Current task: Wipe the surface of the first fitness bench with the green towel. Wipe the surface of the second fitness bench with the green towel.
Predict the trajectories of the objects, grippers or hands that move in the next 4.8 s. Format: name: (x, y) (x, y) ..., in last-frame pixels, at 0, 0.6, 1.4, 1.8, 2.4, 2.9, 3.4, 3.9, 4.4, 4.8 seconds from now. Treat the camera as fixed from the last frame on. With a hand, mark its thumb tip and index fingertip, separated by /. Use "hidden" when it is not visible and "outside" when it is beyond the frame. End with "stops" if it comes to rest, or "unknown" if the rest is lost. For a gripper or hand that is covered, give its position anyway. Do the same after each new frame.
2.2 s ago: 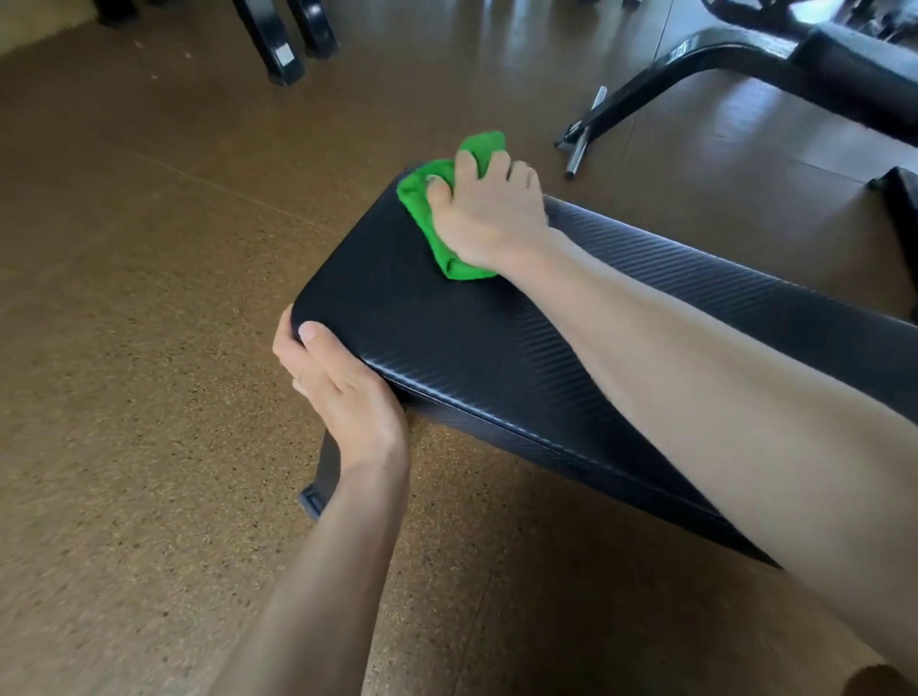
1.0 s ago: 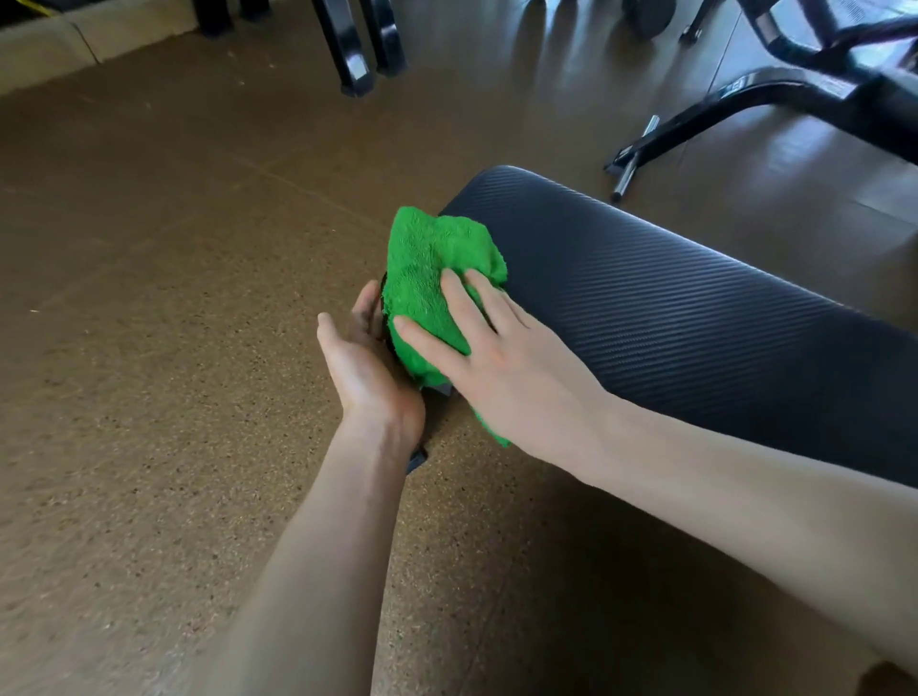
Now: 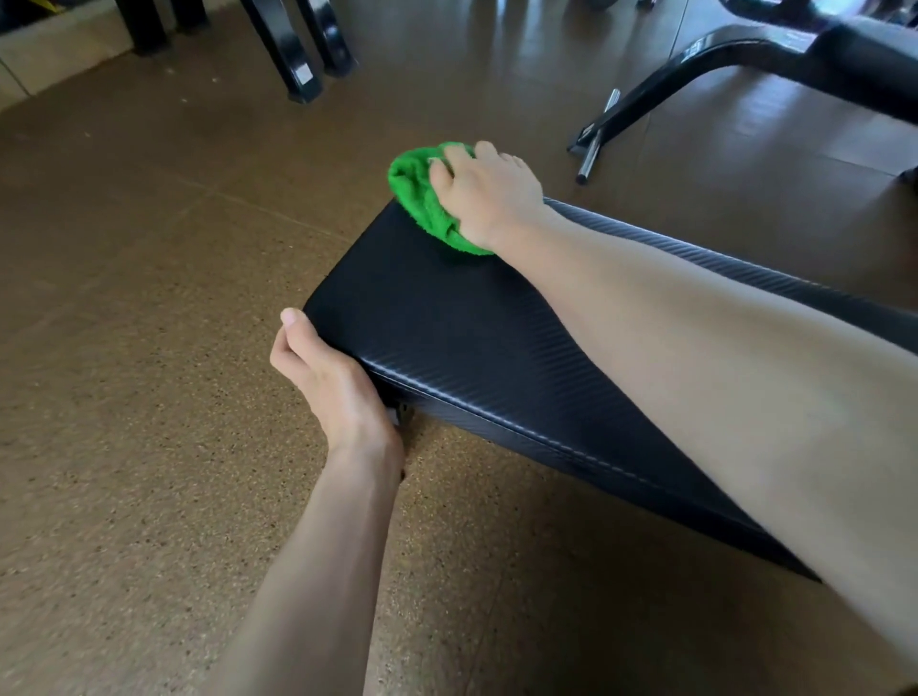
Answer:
green towel: (430, 194) (632, 264) (427, 333) (327, 295) (460, 266) hidden hidden hidden hidden outside
left hand: (290, 318)/(303, 321) (302, 316)/(318, 316) (243, 332)/(355, 314) (234, 345)/(325, 305) (374, 275)/(314, 194) unknown
right hand: (455, 199)/(451, 165) (647, 238)/(667, 226) (438, 411)/(422, 335) (303, 343)/(305, 292) (464, 138)/(401, 244) unknown

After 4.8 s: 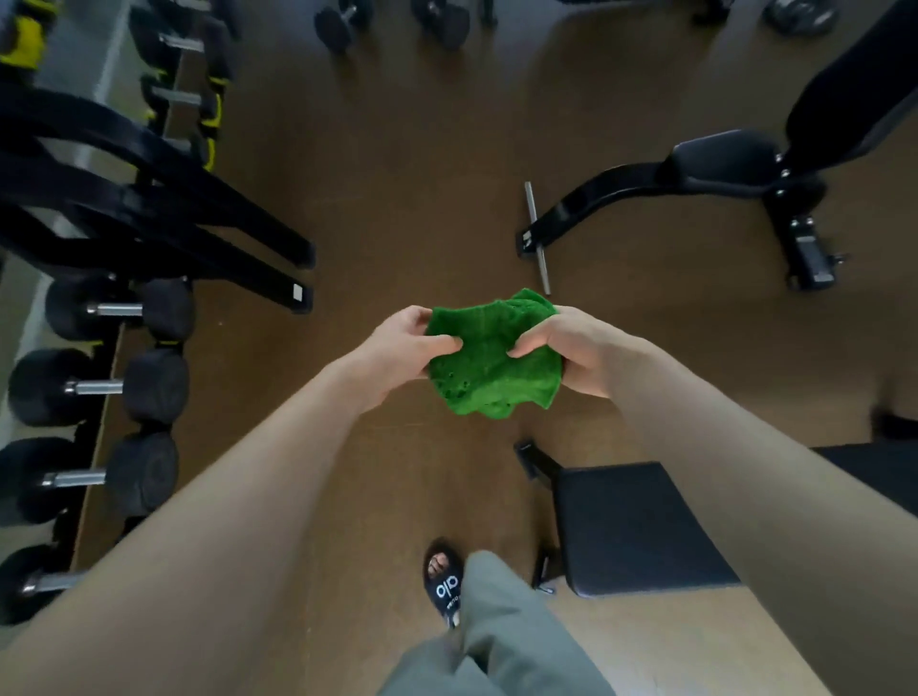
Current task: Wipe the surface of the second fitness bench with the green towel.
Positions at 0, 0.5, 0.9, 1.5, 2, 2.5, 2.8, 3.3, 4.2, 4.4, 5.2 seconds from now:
green towel: (492, 354) (576, 202) (663, 112) (782, 63) (779, 63) (724, 167) (728, 162) (748, 155) (739, 163) (744, 157) (751, 150)
left hand: (458, 342)/(451, 323) (543, 186)/(560, 172) (643, 93)/(646, 86) (778, 54)/(775, 62) (768, 86)/(768, 72) (729, 173)/(731, 159) (738, 170)/(738, 156) (757, 163)/(761, 147) (747, 170)/(753, 158) (755, 162)/(761, 149) (760, 153)/(763, 139)
right hand: (514, 358)/(496, 330) (590, 221)/(579, 209) (670, 126)/(666, 113) (801, 71)/(802, 68) (828, 123)/(824, 126) (763, 164)/(774, 160) (762, 166)/(770, 163) (783, 162)/(779, 163) (786, 172)/(768, 177) stops

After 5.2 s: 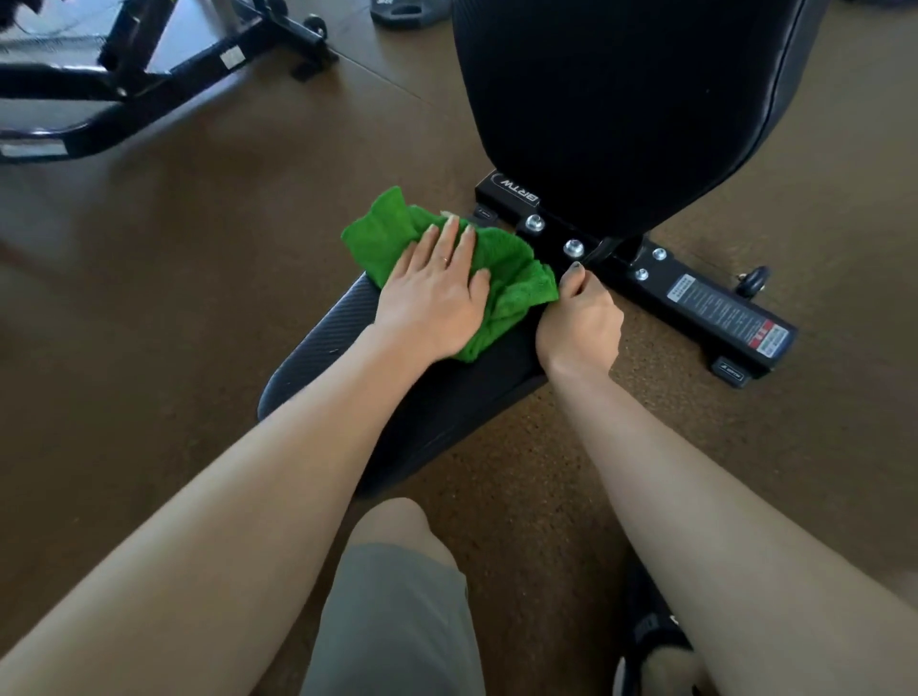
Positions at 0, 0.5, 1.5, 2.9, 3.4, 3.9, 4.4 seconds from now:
green towel: (462, 265) (462, 254) (392, 332) (323, 414) (393, 388) (449, 359) (514, 303)
left hand: (484, 266)/(467, 224) (483, 249)/(468, 210) (416, 325)/(391, 279) (342, 428)/(320, 387) (438, 440)/(419, 374) (462, 421)/(476, 357) (571, 342)/(549, 270)
right hand: (581, 265)/(555, 298) (583, 265)/(559, 297) (540, 260)/(560, 262) (541, 259)/(558, 259) (548, 269)/(540, 256) (567, 265)/(551, 265) (584, 265)/(546, 271)

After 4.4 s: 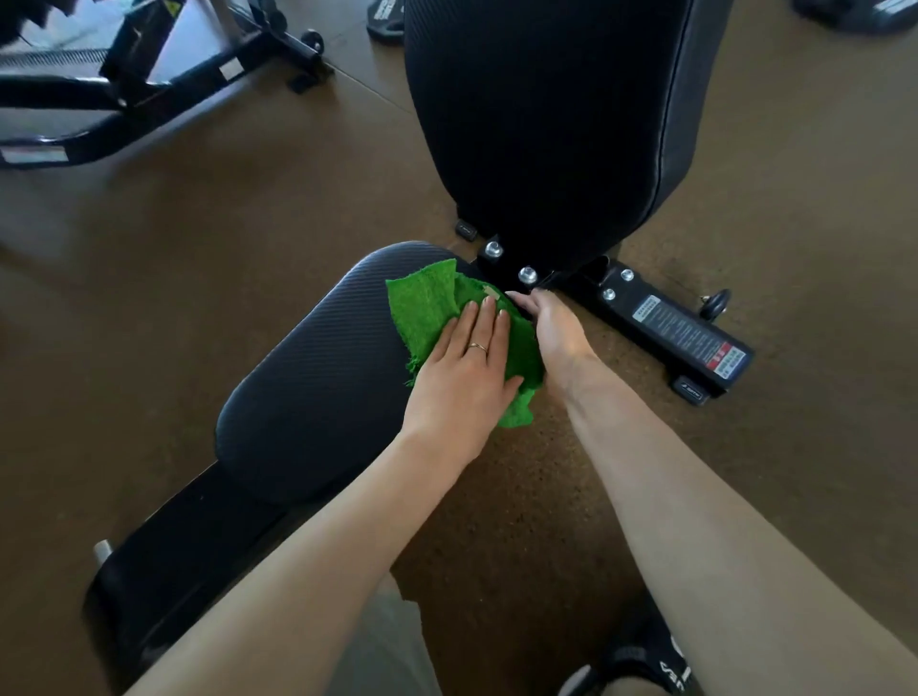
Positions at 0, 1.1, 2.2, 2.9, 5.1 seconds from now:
green towel: (462, 327) (448, 348) (353, 333) (284, 396) hidden
left hand: (514, 365)/(495, 298) (494, 334)/(448, 303) (347, 314)/(304, 300) (242, 394)/(215, 396) unknown
right hand: (530, 292)/(498, 296) (515, 269)/(500, 295) (439, 288)/(445, 253) (439, 286)/(445, 251) unknown

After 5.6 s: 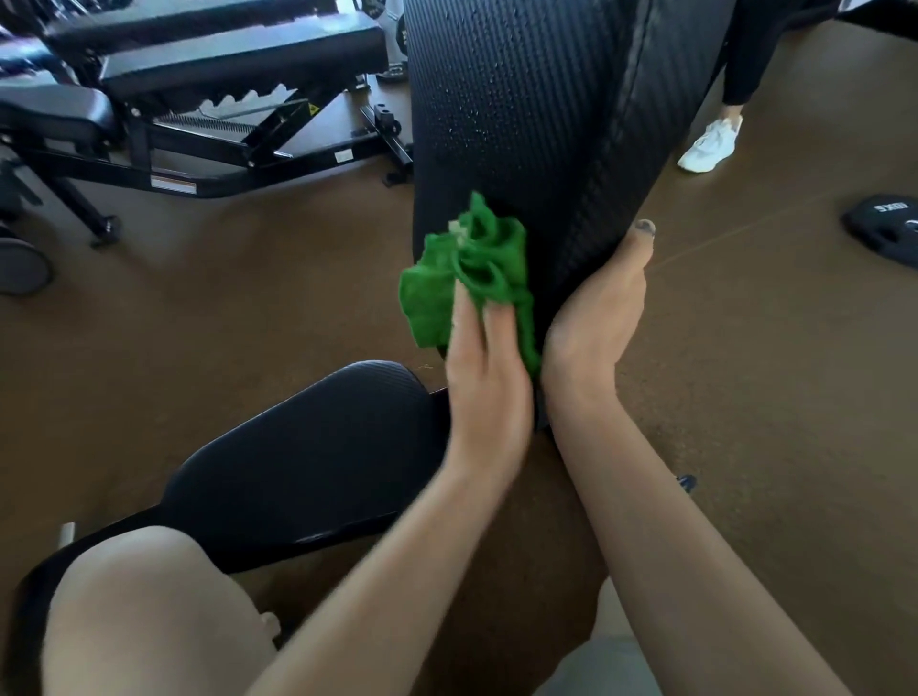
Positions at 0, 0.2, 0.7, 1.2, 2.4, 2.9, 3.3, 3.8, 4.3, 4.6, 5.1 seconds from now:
green towel: (468, 276) (465, 263) (455, 277) (429, 245) (429, 317) (480, 398) (433, 314) (417, 182) (409, 93) (500, 128) (471, 122)
left hand: (499, 289)/(500, 262) (489, 277)/(474, 252) (482, 279)/(466, 258) (443, 249)/(435, 228) (425, 305)/(417, 295) (487, 400)/(468, 385) (437, 312)/(433, 294) (426, 169)/(411, 148) (431, 90)/(413, 63) (519, 165)/(496, 93) (503, 156)/(473, 82)

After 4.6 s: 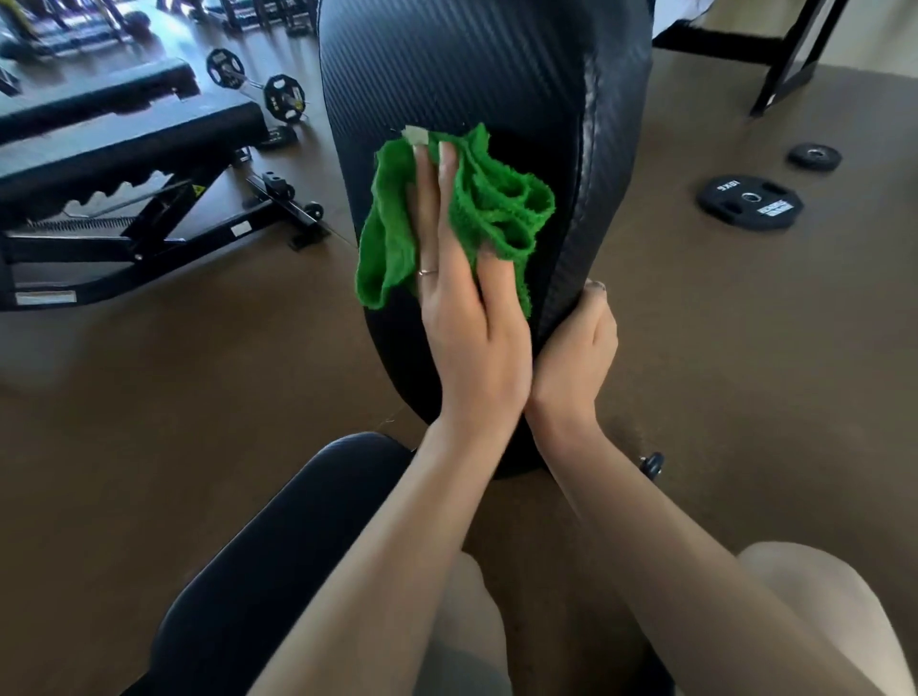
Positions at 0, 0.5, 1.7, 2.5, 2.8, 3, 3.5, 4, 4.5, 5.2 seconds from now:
green towel: (459, 212) (431, 211) (424, 72) (457, 0) outside outside (395, 147) (373, 319) (390, 384) (489, 473)
left hand: (486, 242)/(447, 183) (467, 236)/(423, 176) (465, 97)/(429, 10) (517, 32)/outside outside (473, 27)/outside (427, 175)/(382, 117) (392, 316)/(367, 318) (391, 371)/(392, 378) (505, 461)/(515, 448)
right hand: (591, 296)/(565, 323) (646, 173)/(583, 171) (639, 184)/(578, 220) (641, 190)/(577, 221) (641, 188)/(575, 219) (641, 187)/(577, 219) (643, 186)/(581, 222) (625, 225)/(564, 250) (583, 317)/(546, 323) (580, 317)/(548, 341)

